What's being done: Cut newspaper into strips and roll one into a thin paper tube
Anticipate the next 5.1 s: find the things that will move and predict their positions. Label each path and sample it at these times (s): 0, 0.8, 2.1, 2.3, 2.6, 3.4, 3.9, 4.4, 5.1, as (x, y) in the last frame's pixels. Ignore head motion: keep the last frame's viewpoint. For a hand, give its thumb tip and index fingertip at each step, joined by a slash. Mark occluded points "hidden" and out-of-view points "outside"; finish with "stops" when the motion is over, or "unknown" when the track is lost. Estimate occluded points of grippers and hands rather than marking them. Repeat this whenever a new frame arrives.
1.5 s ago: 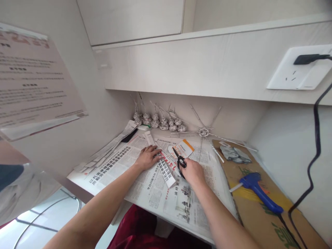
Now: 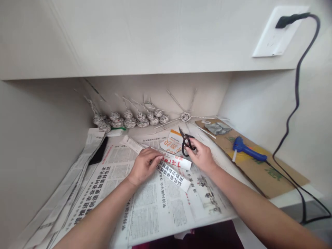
black-handled scissors: (185, 141) (174, 158) (166, 153) (171, 156) (172, 157) (168, 157) (167, 155) (172, 162) (169, 156)
folded newspaper strip with red lettering: (162, 157) (141, 154) stops
left hand: (163, 157)/(165, 157) (176, 151)/(174, 156) (162, 141)/(166, 142) (169, 145)/(173, 147) (171, 147)/(174, 152) (164, 143)/(167, 149) (165, 143)/(168, 147) (174, 150)/(177, 156) (169, 146)/(171, 152)
right hand: (187, 147)/(187, 139) (181, 157)/(181, 158) (179, 156)/(180, 164) (181, 156)/(182, 165) (179, 160)/(184, 170) (179, 159)/(183, 171) (179, 162)/(180, 176) (177, 164)/(181, 176) (178, 162)/(182, 174)

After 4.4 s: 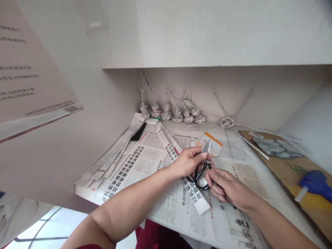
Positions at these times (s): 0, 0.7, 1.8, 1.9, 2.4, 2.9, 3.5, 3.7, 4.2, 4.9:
black-handled scissors: (203, 165) (201, 158) (196, 156) (194, 154) (196, 155) (199, 157) (197, 153) (196, 152) (198, 154) (201, 158)
left hand: (210, 153)/(209, 161) (204, 148)/(204, 154) (202, 151)/(201, 149) (201, 148)/(198, 146) (200, 149)/(198, 149) (202, 150)/(201, 150) (189, 139)/(202, 144) (188, 137)/(200, 143) (196, 144)/(203, 145) (206, 149)/(208, 151)
right hand: (209, 169)/(210, 184) (209, 167)/(212, 182) (211, 166)/(211, 163) (208, 170)/(209, 162) (206, 173)/(206, 174) (208, 170)/(209, 176) (209, 168)/(205, 164) (209, 170)/(205, 161) (211, 168)/(212, 172) (215, 163)/(216, 159)

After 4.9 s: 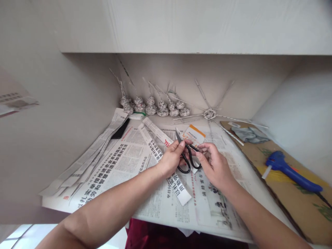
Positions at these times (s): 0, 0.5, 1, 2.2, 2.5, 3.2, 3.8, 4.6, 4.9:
black-handled scissors: (185, 150) (186, 153) (183, 150) (211, 146) (217, 143) (200, 162) (189, 148) (205, 142) (206, 140)
folded newspaper strip with red lettering: (167, 142) (167, 142) (167, 142) (171, 149) (173, 148) (173, 149) (171, 143) (176, 136) (177, 136)
left hand: (188, 141)/(191, 143) (191, 144)/(191, 149) (186, 139)/(186, 143) (176, 138)/(175, 140) (172, 147)/(173, 145) (175, 156)/(174, 145) (174, 150)/(174, 141) (184, 141)/(185, 150) (184, 138)/(184, 149)
right hand: (197, 154)/(199, 150) (195, 154)/(197, 161) (194, 154)/(199, 163) (198, 151)/(205, 149) (205, 149)/(211, 147) (191, 168)/(194, 159) (191, 155)/(191, 151) (194, 148)/(199, 146) (194, 148)/(198, 147)

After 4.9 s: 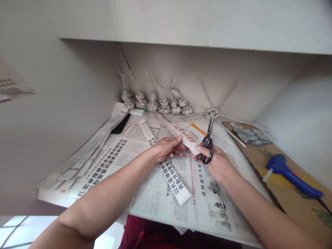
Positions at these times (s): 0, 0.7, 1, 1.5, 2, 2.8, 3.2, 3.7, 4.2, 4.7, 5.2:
black-handled scissors: (209, 140) (211, 141) (205, 142) (201, 149) (192, 164) (195, 159) (195, 158) (195, 160) (194, 162) (197, 160) (197, 162)
folded newspaper strip with red lettering: (179, 134) (180, 131) (179, 137) (166, 122) (163, 121) (173, 128) (174, 128) (171, 128) (167, 127) (173, 131) (172, 132)
left hand: (186, 137)/(185, 148) (190, 145)/(188, 151) (182, 132)/(187, 140) (166, 120)/(168, 120) (161, 119)/(165, 119) (187, 141)/(183, 132) (187, 140)/(182, 131) (175, 124)/(179, 124) (163, 120)/(167, 121) (176, 128)/(177, 129) (175, 128)/(177, 129)
right hand: (196, 147)/(200, 146) (200, 143)/(203, 144) (193, 150)/(197, 148) (202, 150)/(195, 159) (193, 168)/(188, 172) (201, 153)/(184, 164) (203, 153)/(188, 169) (194, 155)/(193, 173) (192, 158)/(193, 175) (197, 154)/(188, 172) (193, 157)/(195, 174)

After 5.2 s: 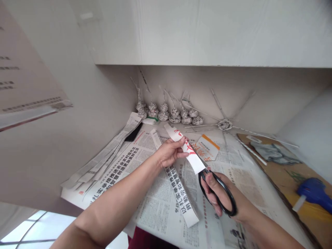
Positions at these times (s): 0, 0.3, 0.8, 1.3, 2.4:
left hand: (186, 139)/(187, 140) (176, 132)/(179, 131) (182, 136)/(183, 136) (185, 140)/(183, 137) (189, 144)/(185, 137)
right hand: (204, 172)/(206, 190) (203, 171)/(208, 190) (206, 172)/(200, 190) (210, 170)/(199, 188) (207, 171)/(206, 189)

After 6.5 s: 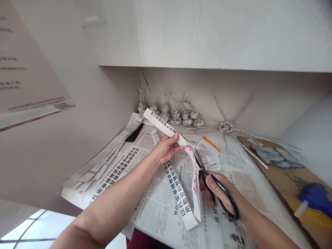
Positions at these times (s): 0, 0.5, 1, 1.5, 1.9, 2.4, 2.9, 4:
folded newspaper strip with red lettering: (189, 148) (189, 151) (196, 159) (199, 167) (200, 170) (201, 175) (211, 191) (219, 202)
left hand: (180, 135)/(179, 136) (187, 142)/(188, 143) (193, 147)/(193, 148) (198, 153)/(196, 153) (197, 153)/(196, 151) (191, 144)/(191, 147) (199, 154)/(198, 154) (198, 155)/(198, 154)
right hand: (204, 177)/(204, 191) (203, 178)/(205, 193) (206, 174)/(203, 193) (209, 171)/(200, 186) (208, 172)/(206, 190) (207, 172)/(205, 193) (210, 172)/(202, 188) (212, 171)/(205, 194)

